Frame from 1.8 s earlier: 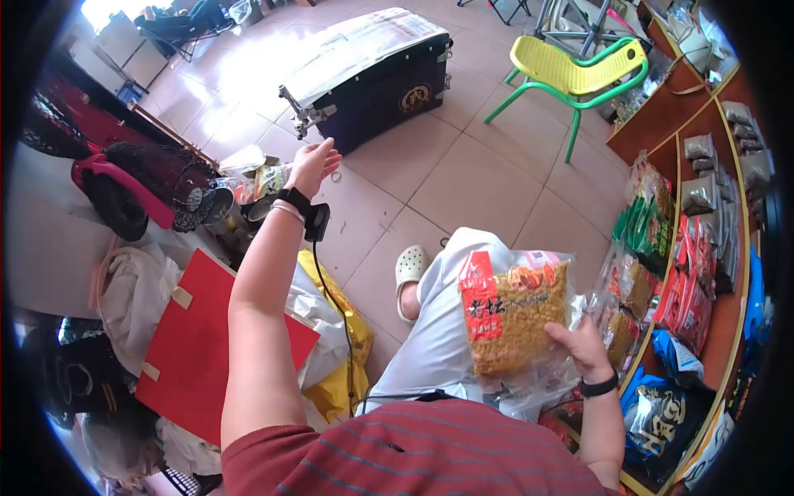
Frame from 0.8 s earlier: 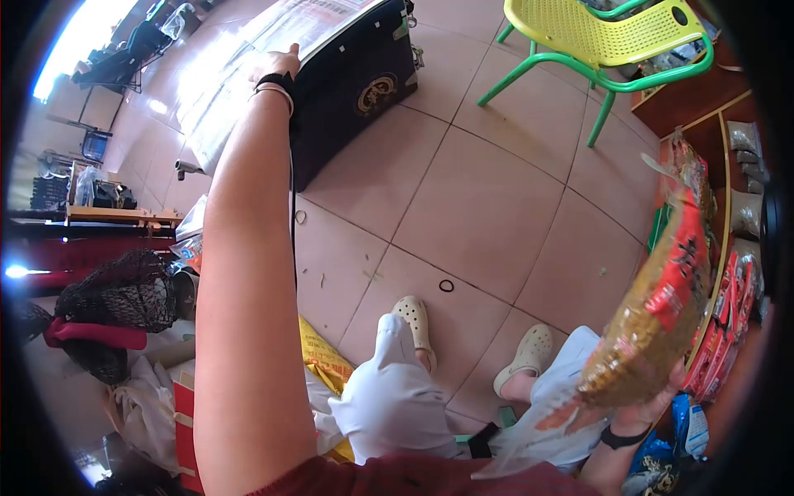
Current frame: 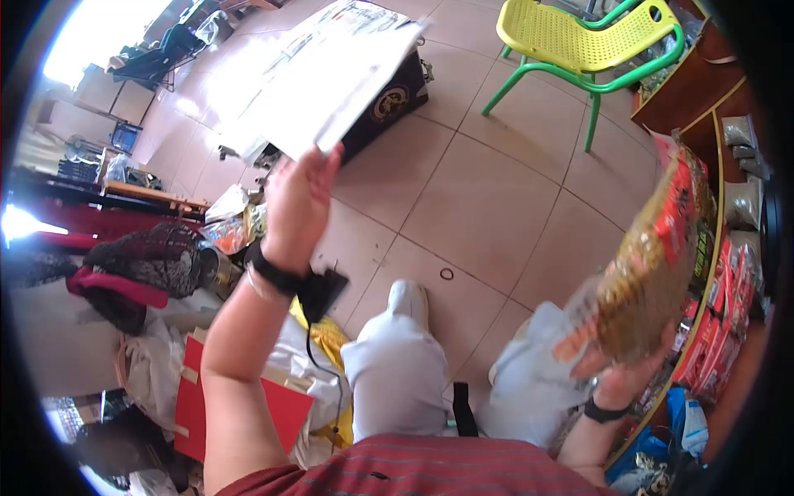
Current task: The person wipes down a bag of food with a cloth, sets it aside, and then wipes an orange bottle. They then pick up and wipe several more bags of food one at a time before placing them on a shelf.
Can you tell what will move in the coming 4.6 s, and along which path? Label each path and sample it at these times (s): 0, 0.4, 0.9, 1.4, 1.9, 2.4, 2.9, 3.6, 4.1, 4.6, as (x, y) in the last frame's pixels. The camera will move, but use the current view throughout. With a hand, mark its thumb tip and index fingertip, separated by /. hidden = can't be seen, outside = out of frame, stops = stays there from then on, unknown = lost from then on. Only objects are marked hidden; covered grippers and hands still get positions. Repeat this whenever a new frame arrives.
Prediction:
clear bag of yellow food with red label: (645, 273) (641, 356) (534, 385) (531, 393) (572, 383) (561, 408) (496, 430) (474, 448) (471, 446) (496, 436)
newspaper sheet: (335, 87) (448, 424) outside (462, 300) (482, 391) (431, 495) outside outside stops
white wiping cloth: hidden hidden hidden (588, 405) (580, 416) (571, 428) (561, 439) (476, 459) (484, 447) (536, 427)
left hand: (310, 152)/(312, 146) (479, 461)/(494, 452) outside (462, 288)/(470, 263) (453, 346)/(470, 297) (386, 442)/(376, 420) (393, 434)/(368, 408) (446, 456)/(418, 417) (448, 462)/(423, 412) (451, 455)/(437, 416)
right hand: (673, 329)/(653, 283) (676, 397)/(673, 355) (571, 399)/(558, 374) (570, 410)/(555, 380) (600, 414)/(589, 377) (605, 442)/(604, 409) (529, 446)/(543, 426) (456, 468)/(465, 444) (465, 450)/(472, 437) (528, 434)/(551, 413)

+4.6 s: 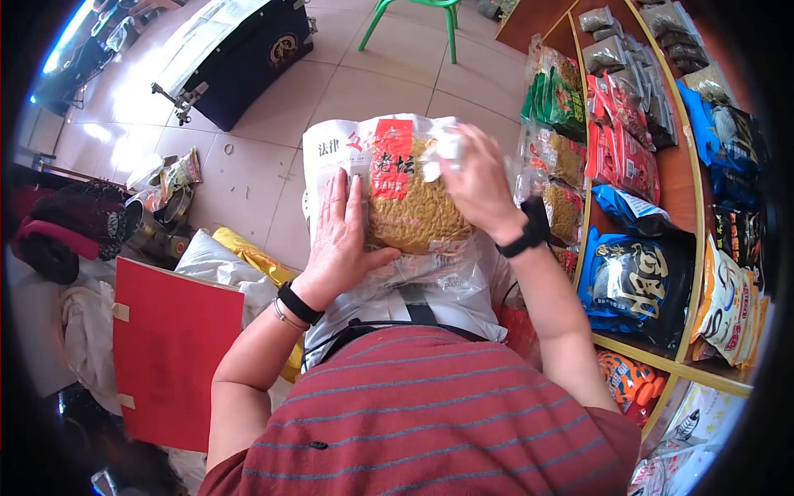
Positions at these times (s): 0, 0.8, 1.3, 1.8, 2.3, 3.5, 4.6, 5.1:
clear bag of yellow food with red label: (419, 196) (381, 173) (377, 185) (374, 196) (383, 201) (381, 192) hidden (377, 192)
white wiping cloth: (444, 149) (414, 171) (454, 133) (396, 170) (365, 156) (422, 167) (417, 127) (411, 153)
left hand: (390, 253)/(353, 178) (379, 245)/(328, 167) unknown
right hand: (441, 156)/(450, 132) (364, 223)/(363, 162) (474, 100)/(467, 74) (393, 167)/(388, 131) (364, 153)/(366, 132) (424, 179)/(421, 138) (415, 137)/(416, 114) (416, 185)/(407, 143)

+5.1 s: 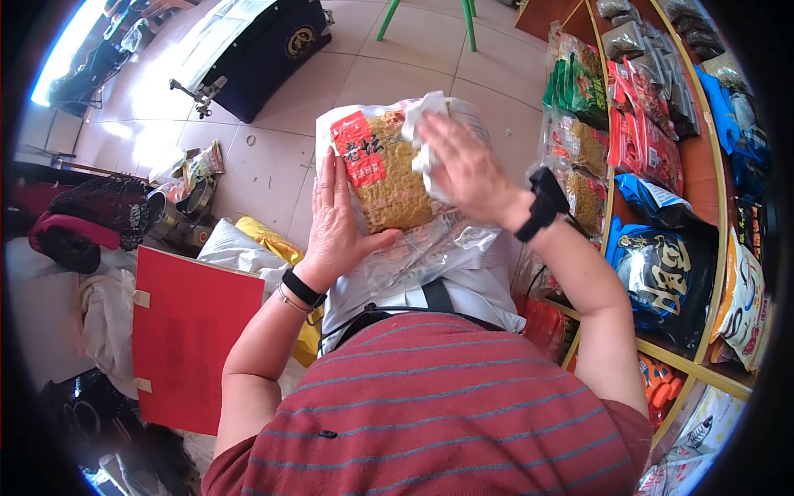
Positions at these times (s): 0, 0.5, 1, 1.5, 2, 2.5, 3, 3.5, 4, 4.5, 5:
clear bag of yellow food with red label: (393, 177) (407, 156) (418, 172) (422, 171) (436, 164) (571, 164) (577, 188) stops
newspaper sheet: (378, 109) (378, 109) (378, 109) (378, 109) (412, 152) (442, 192) (450, 185) (452, 181) (459, 191) (465, 244) (469, 276)
white wiping cloth: (426, 136) (369, 191) (489, 178) (475, 166) (517, 144) (570, 209) (580, 223) (510, 244) (516, 266) (522, 295) (529, 330)
left hand: (396, 235)/(336, 154) (391, 236)/(340, 160) (391, 235)/(338, 160) (364, 189)/(348, 156) (336, 170)/(330, 136) (401, 223)/(409, 169) (405, 224)/(411, 167) (398, 230)/(402, 175) (397, 252)/(400, 196) (392, 280)/(407, 232) (395, 289)/(415, 250)
right hand: (432, 169)/(421, 127) (392, 230)/(362, 200) (486, 166)/(487, 162) (454, 173)/(455, 167) (489, 166)/(468, 147) (581, 188)/(570, 178) (594, 210)/(585, 208) (510, 247)/(512, 240) (482, 282)/(482, 274) (470, 303)/(469, 295) (515, 335)/(525, 322)

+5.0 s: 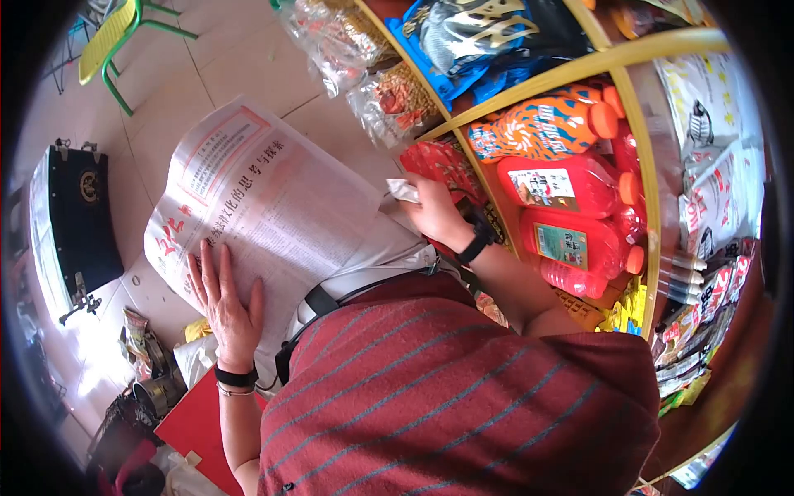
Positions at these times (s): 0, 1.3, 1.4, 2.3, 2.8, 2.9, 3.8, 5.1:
newspaper sheet: (273, 217) (249, 253) (232, 268) (273, 289) stops
white wiping cloth: (402, 190) (552, 298) (363, 329) (126, 348) (131, 304) (125, 262) (125, 288) (126, 489)
orange bottle with blue pattern: (543, 128) (409, 160) (287, 206) (192, 267) (264, 230) (275, 226) (137, 267) (205, 392)
left hand: (249, 282)/(222, 246) (265, 294)/(217, 255) (265, 302)/(194, 261) (251, 280)/(216, 240) (280, 283)/(235, 244) (285, 286)/(244, 251) (196, 273)/(176, 256) (278, 456)/(193, 377)
right hand: (394, 206)/(392, 187) (464, 261)/(531, 105) (288, 297)/(187, 217) (121, 364)/(75, 338) (145, 313)/(135, 287) (139, 284)/(131, 263) (127, 327)/(81, 268) (193, 475)/(174, 483)

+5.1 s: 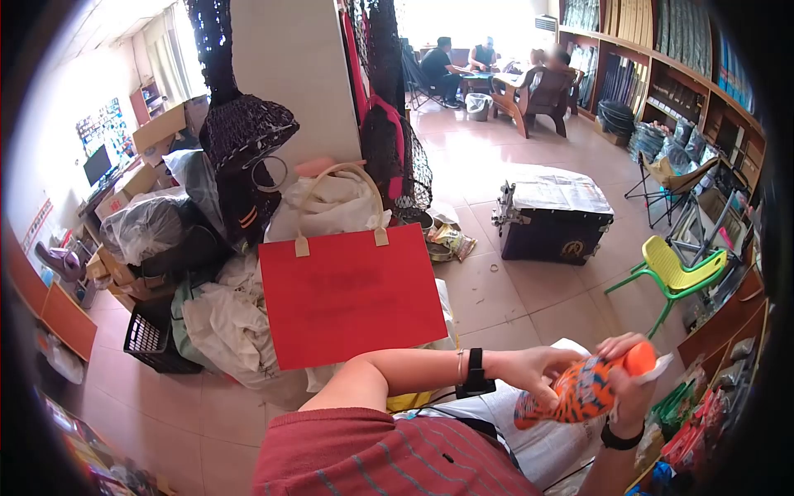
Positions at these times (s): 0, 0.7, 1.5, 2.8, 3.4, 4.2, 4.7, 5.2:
white wiping cloth: (655, 368) (643, 391) (649, 352) (633, 360) (597, 336) (591, 360) (638, 336) (604, 391)
orange bottle with blue pattern: (583, 389) (553, 417) (601, 363) (601, 342) (599, 342) (594, 336) (606, 350) (604, 367)
left hand: (550, 416)/(588, 385) (529, 445)/(569, 415) (583, 393)/(596, 348) (599, 376)/(596, 333) (589, 376)/(590, 335) (586, 368)/(587, 323) (591, 390)/(590, 341) (581, 400)/(594, 353)
right hand: (600, 376)/(605, 361) (591, 422)/(578, 384) (625, 337)/(626, 331) (645, 344)/(638, 348) (596, 353)/(606, 329) (594, 369)/(598, 348) (607, 345)/(611, 329) (589, 378)/(587, 378)

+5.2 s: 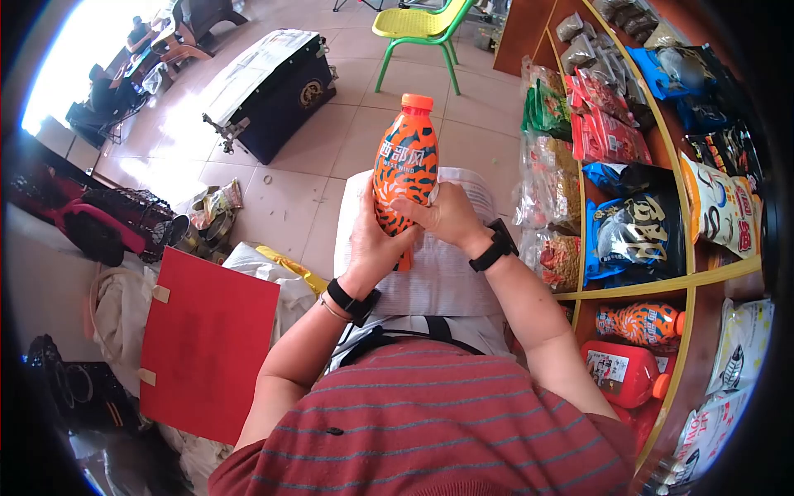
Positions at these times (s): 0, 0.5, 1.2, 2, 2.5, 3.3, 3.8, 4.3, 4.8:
white wiping cloth: (434, 193) (455, 105) (450, 197) (438, 210) (441, 209) (526, 215) hidden hidden hidden
orange bottle with blue pattern: (404, 174) (424, 190) (418, 202) (410, 210) (412, 211) (419, 219) (420, 218) (421, 220) (408, 299)
left hand: (420, 225)/(378, 174) (427, 236)/(383, 181) (397, 205)/(382, 164) (412, 215)/(409, 191) (414, 216)/(408, 191) (418, 215)/(420, 199) (418, 215)/(418, 201) (424, 231)/(422, 212) (409, 317)/(406, 285)
right hand: (396, 206)/(402, 198) (417, 146)/(421, 131) (421, 207)/(401, 191) (406, 222)/(406, 207) (407, 221)/(407, 204) (521, 206)/(517, 205) (506, 312)/(508, 306) (485, 292)/(489, 288) (477, 341)/(484, 335)

